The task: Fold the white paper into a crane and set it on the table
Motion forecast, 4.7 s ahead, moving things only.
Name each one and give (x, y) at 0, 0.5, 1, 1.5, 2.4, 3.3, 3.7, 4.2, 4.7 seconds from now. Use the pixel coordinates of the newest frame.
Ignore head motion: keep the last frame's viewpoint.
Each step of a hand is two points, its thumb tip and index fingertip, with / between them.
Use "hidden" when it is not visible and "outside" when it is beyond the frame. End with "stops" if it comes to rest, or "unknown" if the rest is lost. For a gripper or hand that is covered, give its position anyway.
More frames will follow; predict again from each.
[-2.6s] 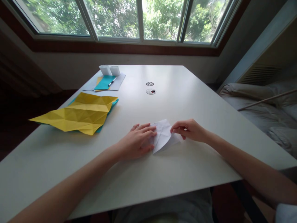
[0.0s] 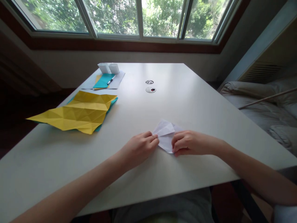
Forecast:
left hand: (156, 144)/(155, 146) (155, 143)/(158, 143) (169, 166)/(168, 149) (168, 168)/(167, 150) stops
right hand: (176, 156)/(175, 157) (174, 139)/(175, 140) (175, 138)/(173, 139) stops

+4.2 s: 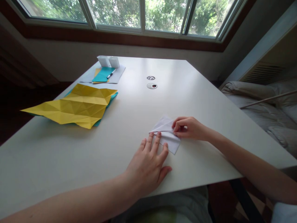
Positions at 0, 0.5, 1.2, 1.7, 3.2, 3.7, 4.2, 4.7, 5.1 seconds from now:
left hand: (170, 166)/(166, 145) (170, 166)/(168, 145) (171, 164)/(167, 146) (172, 167)/(168, 147) (171, 173)/(169, 146) (170, 173)/(168, 146) (164, 166)/(167, 144) (154, 130)/(152, 129) (156, 131)/(152, 127)
right hand: (177, 134)/(176, 135) (176, 132)/(176, 134) (177, 133)/(178, 134) (176, 133)/(177, 134) (185, 143)/(181, 144) (174, 134)/(168, 131) (174, 134)/(168, 132) (172, 128)/(172, 117) (172, 133)/(174, 122)

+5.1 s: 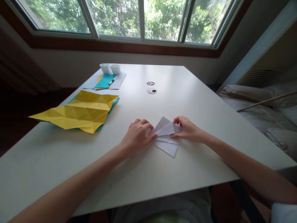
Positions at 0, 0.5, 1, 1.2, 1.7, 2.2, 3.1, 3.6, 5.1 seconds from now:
white origami paper: (167, 135) (166, 131) (168, 128) (169, 130) (168, 133) (165, 130) (164, 127) (163, 127) (161, 127)
left hand: (157, 135)/(153, 131) (155, 131)/(154, 132) (154, 128)/(154, 127) (151, 131)/(154, 130) (157, 145)/(157, 142) (155, 139)/(157, 138) (170, 160)/(171, 146) (170, 161)/(169, 146) (168, 162)/(166, 146)
right hand: (172, 136)/(174, 126) (173, 130)/(169, 124) (180, 126)/(179, 125) (180, 128)/(177, 130) (178, 137)/(172, 132) (177, 142)/(169, 141) (171, 130)/(170, 130) stops

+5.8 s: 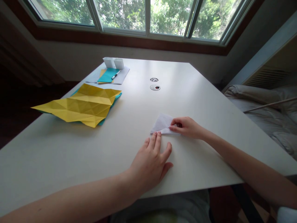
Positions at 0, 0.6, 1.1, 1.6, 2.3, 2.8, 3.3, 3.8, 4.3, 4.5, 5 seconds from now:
white origami paper: (164, 125) (164, 125) (164, 124) (165, 124) (167, 125) (166, 124) (167, 125) (167, 124) (168, 125) (168, 126) (170, 135)
left hand: (171, 162)/(169, 145) (172, 162)/(170, 145) (172, 164)/(169, 145) (173, 166)/(170, 145) (173, 168)/(169, 145) (173, 167)/(169, 144) (173, 167)/(169, 145) (172, 166)/(169, 145) (172, 165)/(169, 144) (169, 160)/(168, 138) (161, 141)/(159, 136)
right hand: (170, 128)/(172, 129) (170, 128)/(172, 129) (170, 128)/(173, 129) (170, 127)/(169, 121) (175, 132)/(177, 123) (174, 136)/(167, 137) (181, 138)/(175, 138) (185, 136)/(183, 139) (190, 134)/(185, 137) (185, 134)/(179, 133) (179, 129)/(175, 126)

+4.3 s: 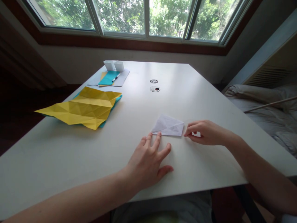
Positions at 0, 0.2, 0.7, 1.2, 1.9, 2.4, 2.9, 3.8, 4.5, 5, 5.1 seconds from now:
white origami paper: (168, 126) (168, 127) (170, 136) (173, 144) (173, 146) (172, 147) (172, 147) (176, 149) (176, 150) (180, 156) (177, 156)
left hand: (173, 167)/(169, 145) (170, 161)/(169, 139) (162, 142)/(159, 137) (165, 150)/(162, 141) (166, 148)/(163, 138) (166, 148)/(163, 136) (166, 148)/(165, 134) (167, 149)/(166, 136) (168, 150)/(167, 136) (167, 154)/(173, 140) (163, 149)/(172, 140)
right hand: (190, 135)/(185, 138) (185, 135)/(179, 134) (179, 130)/(175, 127) (176, 131)/(180, 132) (176, 134)/(179, 138) (178, 143)/(175, 144) (178, 148)/(172, 146) (172, 136)/(164, 130) (171, 137)/(163, 130) (176, 131)/(168, 131) (177, 133)/(168, 133)

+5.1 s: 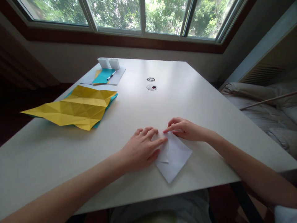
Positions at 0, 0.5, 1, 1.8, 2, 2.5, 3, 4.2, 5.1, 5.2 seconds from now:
white origami paper: (172, 156) (155, 127) (154, 123) (155, 123) (155, 123) (164, 131) (176, 148) (175, 151) stops
left hand: (158, 150)/(167, 140) (149, 125)/(160, 134) (154, 129)/(152, 126) (153, 130)/(152, 127) (153, 130)/(152, 126) (155, 135)/(158, 134) (162, 144)/(164, 139) (163, 144)/(157, 134) stops
right hand: (173, 133)/(164, 133) (172, 128)/(170, 130) (177, 120)/(175, 124) (178, 123)/(175, 125) (178, 121)/(175, 124) (172, 124)/(172, 132) (177, 131)/(170, 131) (171, 137)/(168, 138) (170, 140)/(167, 139) (171, 140)/(167, 139)

